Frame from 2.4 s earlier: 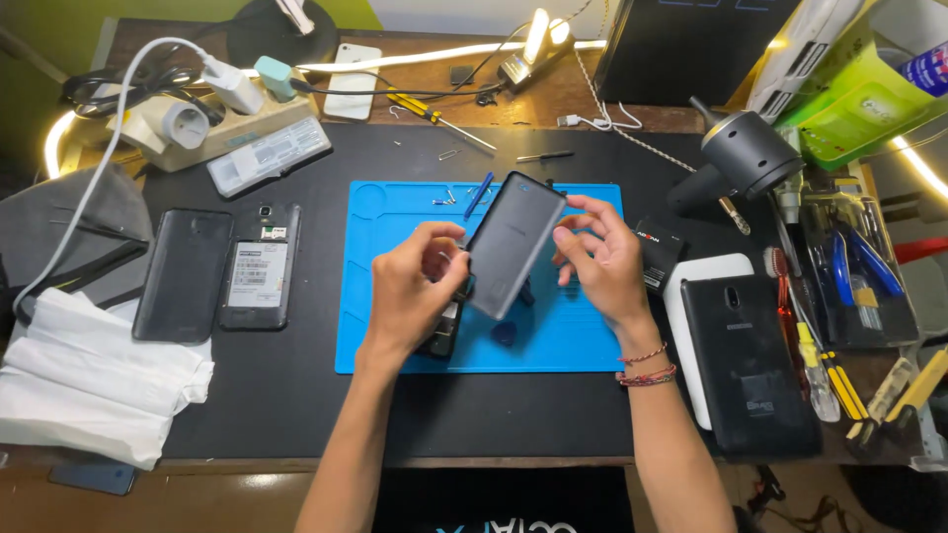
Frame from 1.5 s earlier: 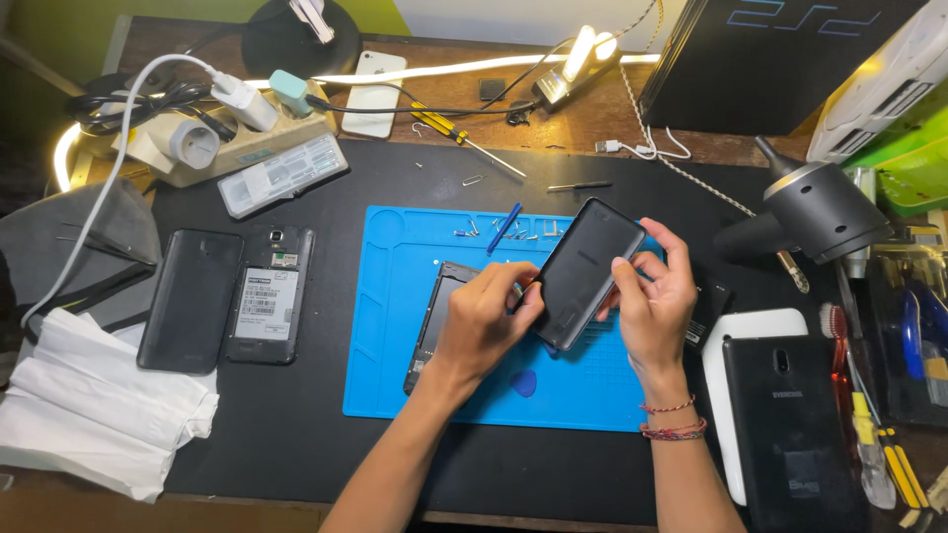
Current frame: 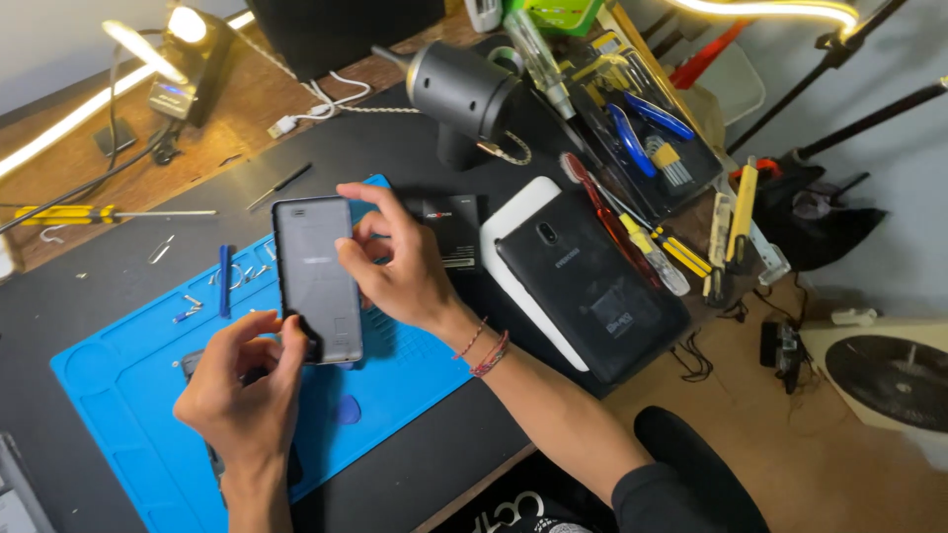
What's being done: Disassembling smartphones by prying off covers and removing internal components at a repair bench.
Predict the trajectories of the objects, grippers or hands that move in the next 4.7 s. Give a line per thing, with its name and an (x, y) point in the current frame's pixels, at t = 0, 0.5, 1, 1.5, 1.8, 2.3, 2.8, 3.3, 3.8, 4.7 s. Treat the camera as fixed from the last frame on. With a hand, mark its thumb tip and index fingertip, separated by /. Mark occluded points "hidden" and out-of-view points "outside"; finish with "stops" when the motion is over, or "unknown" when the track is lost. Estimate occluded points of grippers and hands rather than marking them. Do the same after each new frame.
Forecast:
left hand: (288, 317)/(270, 317) (282, 317)/(271, 314) (289, 319)/(282, 315) (287, 317)/(280, 317) (276, 324)/(271, 324) (272, 327)/(253, 327) (256, 327)/(254, 327) (272, 331)/(249, 323) (273, 329)/(268, 330) (269, 328)/(252, 327)
right hand: (342, 244)/(337, 193) (349, 245)/(347, 194) (358, 244)/(355, 192) (351, 245)/(345, 195) (347, 238)/(335, 188) (346, 236)/(336, 190) (353, 233)/(346, 187) (356, 229)/(350, 185) (351, 231)/(346, 187) (344, 239)/(343, 190)

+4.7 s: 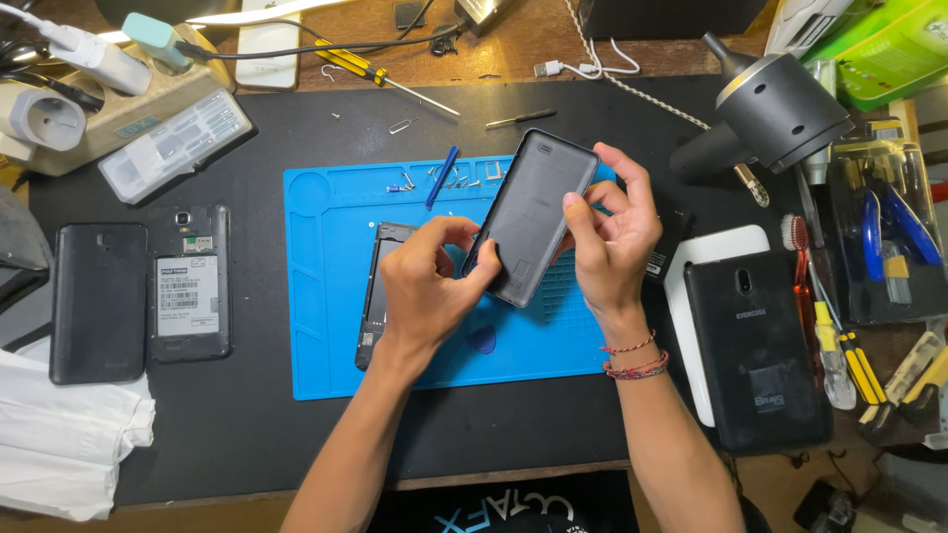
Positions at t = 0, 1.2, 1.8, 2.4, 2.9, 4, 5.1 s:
left hand: (487, 238)/(478, 230) (478, 243)/(478, 231) (474, 238)/(477, 237) (474, 236)/(472, 245) (473, 241)/(466, 244) (485, 238)/(463, 248) (469, 239)/(472, 238)

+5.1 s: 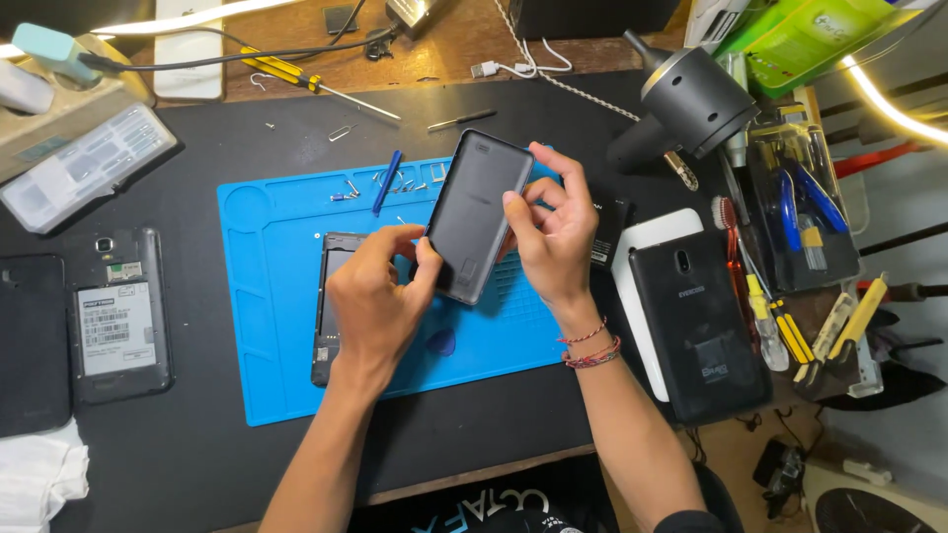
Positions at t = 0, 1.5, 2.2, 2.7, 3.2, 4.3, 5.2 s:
right hand: (516, 193)/(533, 150) (508, 207)/(526, 153) (531, 199)/(548, 153) (529, 196)/(553, 149) (525, 192)/(550, 149) (514, 196)/(538, 154) (502, 202)/(525, 159)

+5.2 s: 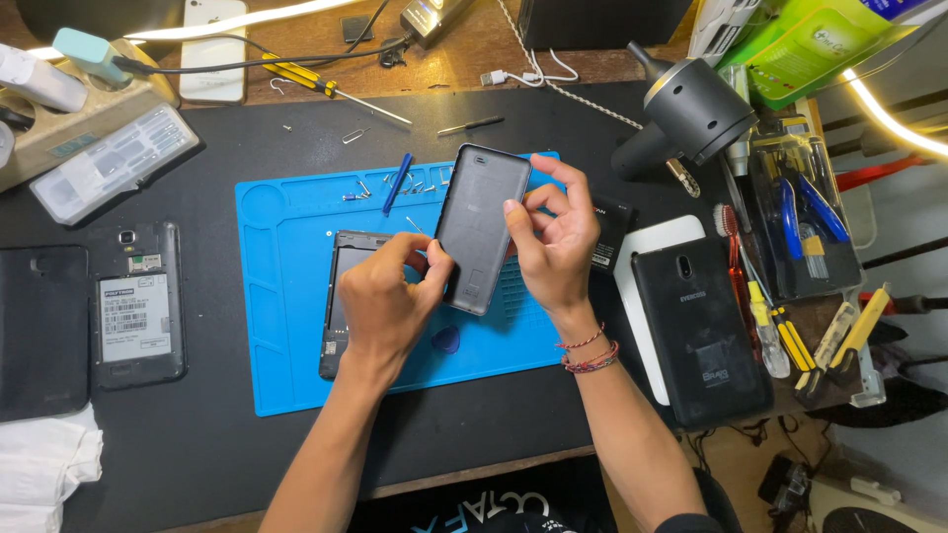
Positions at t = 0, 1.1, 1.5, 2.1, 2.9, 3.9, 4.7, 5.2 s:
dark phone back cover with square camera cutout: (480, 228) (505, 224) (504, 239) (503, 241) (510, 256) (439, 209) stops
left hand: (429, 246)/(433, 252) (408, 231)/(417, 231) (432, 240)/(438, 229) (447, 276)/(476, 249) (481, 284)/(471, 298) (431, 250)/(453, 265) (425, 247)/(446, 257) (427, 249)/(452, 256)
right hand: (510, 203)/(534, 163) (544, 187)/(560, 152) (532, 195)/(537, 158) (528, 201)/(532, 162) (521, 208)/(518, 172) (498, 222)/(499, 185) stops

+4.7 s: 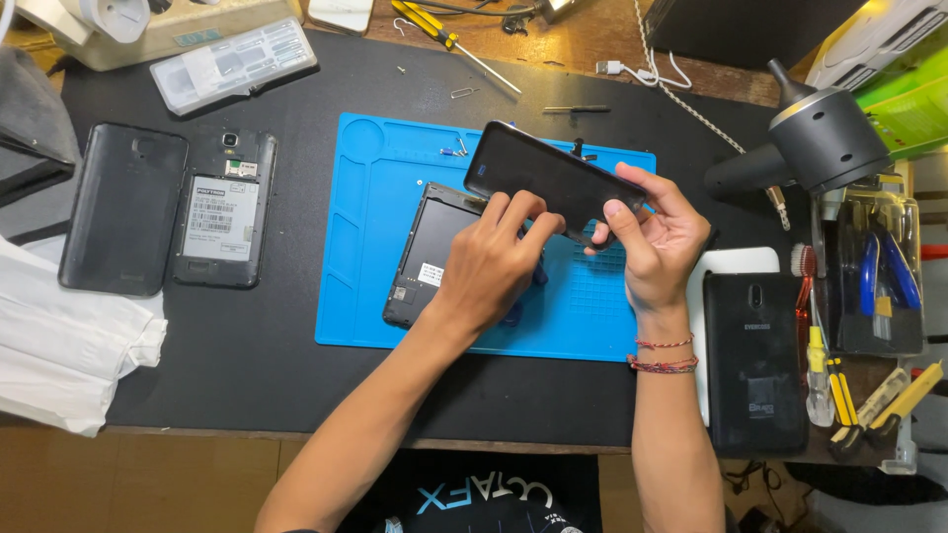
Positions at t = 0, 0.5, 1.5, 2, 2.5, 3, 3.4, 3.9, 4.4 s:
dark phone back cover with square camera cutout: (552, 179) (554, 184) (561, 181) (552, 187) (402, 219) (278, 236) (252, 242) (255, 242) (262, 241)
black smartphone body with open back: (431, 259) (431, 259) (431, 259) (431, 259) (431, 259) (422, 268) (431, 288) (584, 233) (579, 203)
left hand: (532, 216)/(550, 230) (532, 218)/(555, 230) (531, 216)/(570, 220) (480, 165)/(479, 129) (310, 209)/(310, 202) (179, 260)/(184, 250) (154, 274)/(160, 264) (153, 274)/(157, 263) (168, 277)/(170, 266)
right hand: (608, 204)/(618, 172) (609, 205)/(619, 173) (614, 200)/(624, 170) (606, 205)/(617, 171) (490, 282)/(547, 174) (395, 358)/(415, 202) (399, 290)/(432, 215) (658, 216)/(647, 207) (630, 208)/(618, 201)

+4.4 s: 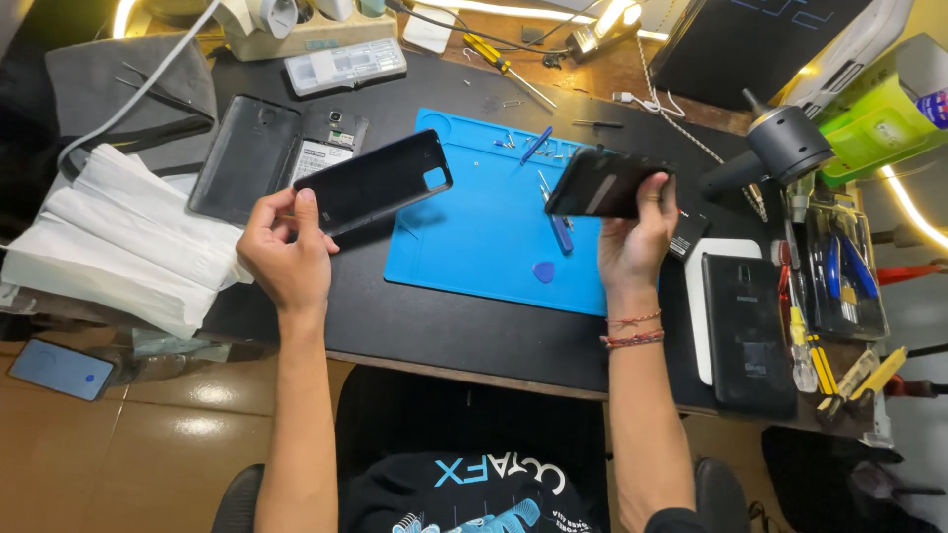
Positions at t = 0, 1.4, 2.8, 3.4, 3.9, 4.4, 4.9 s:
dark phone back cover with square camera cutout: (373, 182) (365, 182) (347, 172) (349, 175) (360, 173) stops
black smartphone body with open back: (610, 184) (559, 177) (552, 180) (566, 182) (529, 205) (605, 170) (585, 171)
left hand: (304, 197)/(302, 193) (304, 206)/(304, 202) (318, 218)/(286, 195) (320, 216)/(284, 196) (353, 223)/(344, 210) (368, 222)/(372, 214) (531, 164)/(516, 131)
right hand: (654, 176)/(645, 173) (592, 186)/(597, 187) (587, 193)/(587, 194) (599, 195)/(608, 195) (569, 217)/(562, 228) (641, 189)/(638, 201) (625, 170)/(623, 169)

